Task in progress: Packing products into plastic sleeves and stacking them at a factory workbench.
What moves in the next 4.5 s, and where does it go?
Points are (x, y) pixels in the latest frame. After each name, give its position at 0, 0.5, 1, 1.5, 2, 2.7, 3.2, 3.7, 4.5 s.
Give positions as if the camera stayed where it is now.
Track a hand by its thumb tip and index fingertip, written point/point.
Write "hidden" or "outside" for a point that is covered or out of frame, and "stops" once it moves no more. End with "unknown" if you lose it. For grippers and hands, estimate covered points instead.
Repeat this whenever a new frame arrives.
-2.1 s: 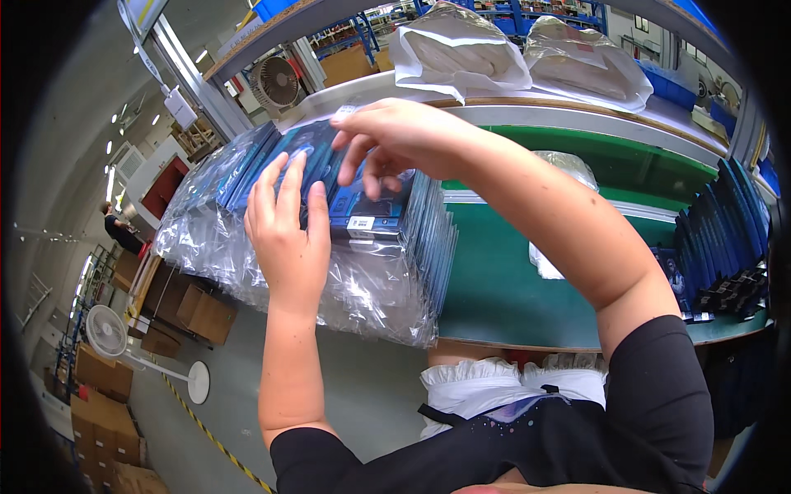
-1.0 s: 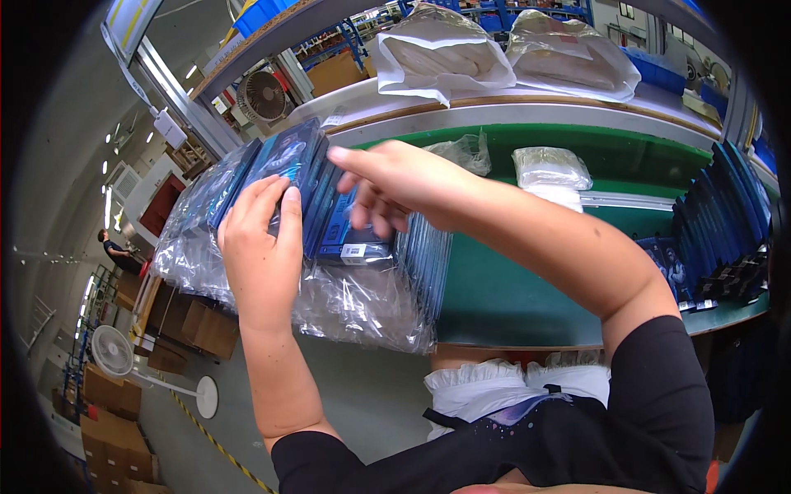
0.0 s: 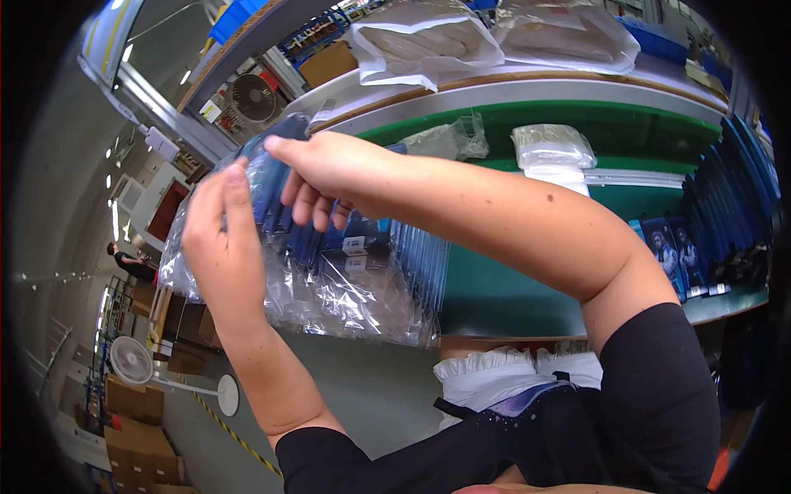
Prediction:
left hand: (236, 181)/(234, 173) (559, 352)/(557, 311) (665, 393)/(674, 394) (627, 447)/(629, 444) (609, 431)/(613, 420) (613, 364)/(605, 356) (629, 409)/(629, 388) (645, 406)/(652, 383) (645, 405)/(652, 388)
right hand: (267, 149)/(294, 205) (616, 453)/(620, 443) outside outside outside (629, 423)/(630, 421) (693, 424)/(685, 423) (681, 433)/(658, 424) (687, 429)/(664, 424)

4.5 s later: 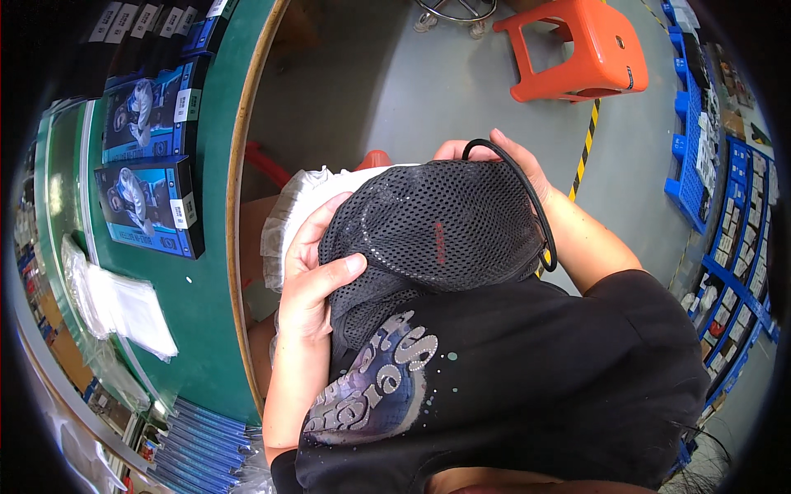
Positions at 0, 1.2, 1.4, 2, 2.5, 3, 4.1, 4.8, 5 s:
blue battery box: (148, 206) (148, 206) (148, 206) (148, 206) (148, 206) (148, 206) (132, 235) (198, 344) (191, 336)
clear plastic sleeve: hidden hidden hidden hidden hidden hidden (132, 319) (127, 337) (126, 332)
left hand: (362, 264)/(354, 194) (366, 229)/(376, 198) (391, 229)/(391, 192) (300, 315)/(303, 298) (319, 331)/(315, 316) (346, 381)/(340, 370) (169, 343)/(162, 336) (156, 341)/(152, 335) (159, 341)/(153, 333)
right hand: (489, 124)/(444, 168) (499, 181)/(468, 191) (549, 217)/(526, 220) (536, 158)/(530, 151) (469, 240)/(449, 220) (527, 262)/(517, 252) (152, 263)/(101, 210) (171, 369)/(161, 334) (168, 364)/(154, 329)

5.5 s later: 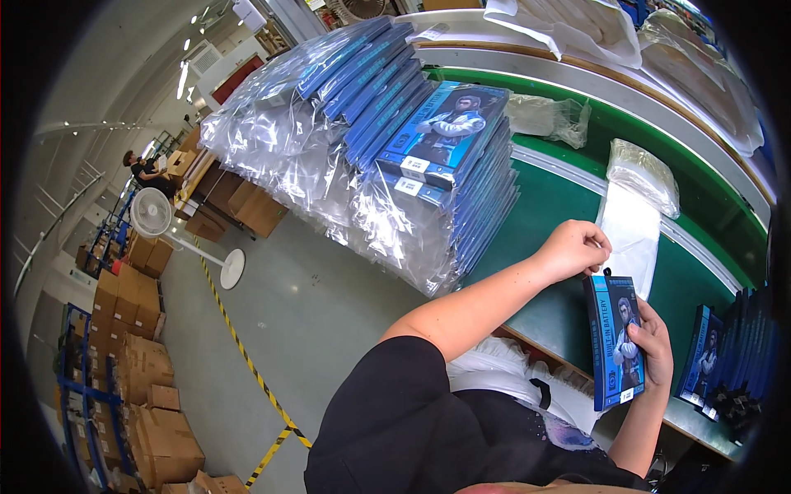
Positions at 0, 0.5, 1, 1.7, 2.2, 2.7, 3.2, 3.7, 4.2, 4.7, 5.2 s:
blue battery box: (617, 341) (615, 332) (601, 335) (676, 336) (624, 327) (589, 340) hidden hidden hidden hidden hidden
blue battery box: (704, 361) (704, 361) (704, 361) (704, 361) (704, 361) (704, 361) (703, 353) (674, 353) (686, 344) (665, 347) (630, 330)
clear plastic sleeve: (628, 237) (626, 235) (619, 271) (679, 337) (617, 331) (584, 339) hidden hidden hidden hidden hidden
clear plastic sleeve: hidden hidden hidden (635, 250) (635, 250) (635, 250) (635, 250) (635, 250) (635, 250) (629, 248) (624, 237)
left hand: (604, 260)/(607, 256) (596, 266)/(605, 264) (612, 287)/(613, 279) (616, 306)/(631, 323) (561, 282)/(596, 300) (513, 300)/(545, 275) (440, 166)/(439, 123) (580, 284)/(597, 270) (593, 278)/(608, 277) (608, 266)/(610, 267) (614, 257)/(612, 257)
right hand: (632, 325)/(624, 291) (632, 324)/(647, 294) (620, 333)/(620, 335) (634, 363)/(639, 350) (672, 334)/(683, 320) (643, 373)/(634, 382) (658, 350)/(680, 344) (649, 352)/(672, 337) (693, 342)/(706, 322) (675, 330)/(658, 304) (648, 307)/(638, 289)

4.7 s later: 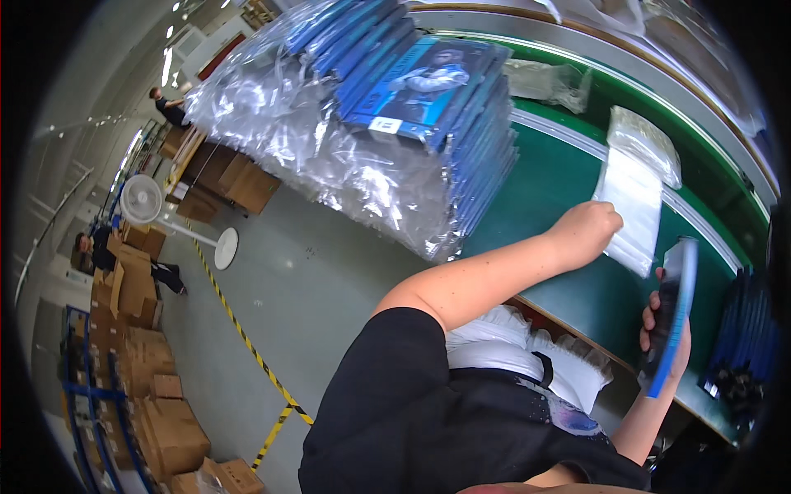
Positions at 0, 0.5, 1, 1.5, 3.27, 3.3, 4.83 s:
blue battery box: (669, 316) (631, 297) (633, 284) (625, 295) (705, 401) (705, 401) hidden
clear plastic sleeve: (629, 212) (623, 200) (626, 194) (624, 199) (685, 354) (682, 356) hidden
left hand: (608, 230)/(610, 231) (614, 221)/(612, 221) (618, 215)/(612, 212) (600, 229)/(606, 226) (625, 308)/(627, 325) (627, 296)/(631, 317) (473, 93)/(417, 22)
right hand: (679, 298)/(660, 271) (651, 274)/(640, 255) (653, 263)/(641, 241) (646, 279)/(646, 255) (708, 340)/(727, 328) (700, 343)/(719, 334) unknown

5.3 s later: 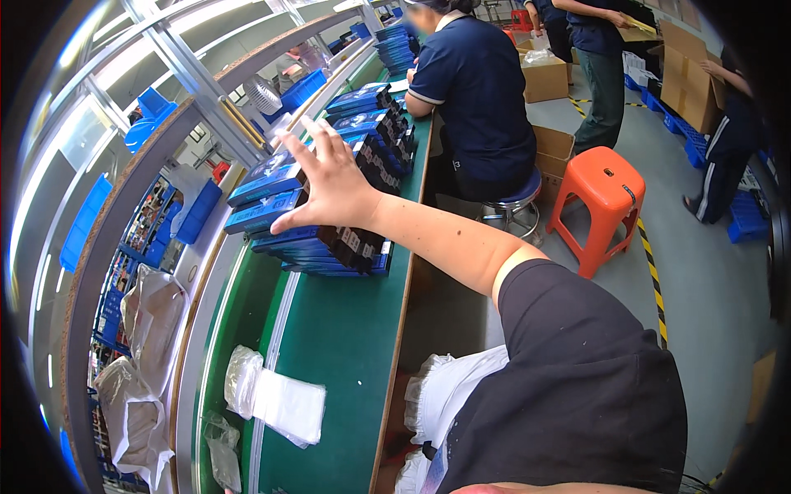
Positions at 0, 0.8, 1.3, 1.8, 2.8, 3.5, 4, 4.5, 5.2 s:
blue battery box: (266, 207) (265, 203) (259, 209) (240, 276) (323, 330) (293, 331) (321, 401) (321, 421) (337, 422)
blue battery box: hidden (266, 217) (261, 222) (246, 287) hidden (335, 321) stops
blue battery box: hidden hidden hidden (249, 293) hidden hidden (341, 333) stops
clear plastic sleeve: (289, 406) (289, 406) (289, 406) (289, 406) (289, 406) (289, 406) (272, 400) (273, 402) (280, 404)
left hand: outside/(228, 493) (276, 469)/(258, 465) (281, 462)/(266, 455) (302, 447)/(289, 442) (312, 441)/(305, 429) (288, 430)/(281, 421) (284, 424)/(281, 425) (276, 436)/(273, 434) (272, 433)/(272, 430)
right hand: (277, 229)/(284, 132) (287, 221)/(283, 182) (286, 221)/(277, 189) (272, 297)/(251, 273) (323, 360)/(310, 306) (301, 363)/(294, 307) (305, 386)/(295, 381) (299, 413)/(291, 415) (312, 414)/(311, 415)

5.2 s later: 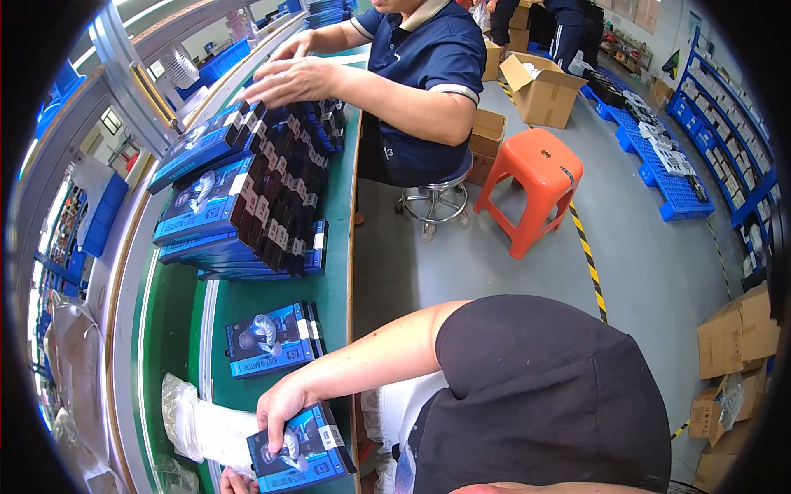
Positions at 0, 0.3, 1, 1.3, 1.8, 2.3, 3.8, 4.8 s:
blue battery box: (299, 450) (269, 455) (288, 448) (288, 453) (283, 471) (205, 454) hidden hidden
blue battery box: (271, 337) (271, 337) (271, 337) (271, 337) (271, 337) (271, 337) (270, 354) (307, 419)
clear plastic sleeve: (230, 437) (224, 433) (225, 435) (224, 435) (244, 462) (219, 458) hidden hidden
left hand: (233, 474)/(230, 468) (238, 474)/(232, 466) (247, 471)/(241, 465) (249, 473)/(239, 464) (249, 481)/(256, 463) (268, 491)/(266, 454) unknown
right hand: (271, 449)/(269, 448) (248, 448)/(250, 454) (268, 442)/(245, 417) (269, 449)/(249, 427) (275, 474)/(285, 452) (252, 449)/(207, 445) (253, 370)/(255, 363) (264, 414)/(260, 418)

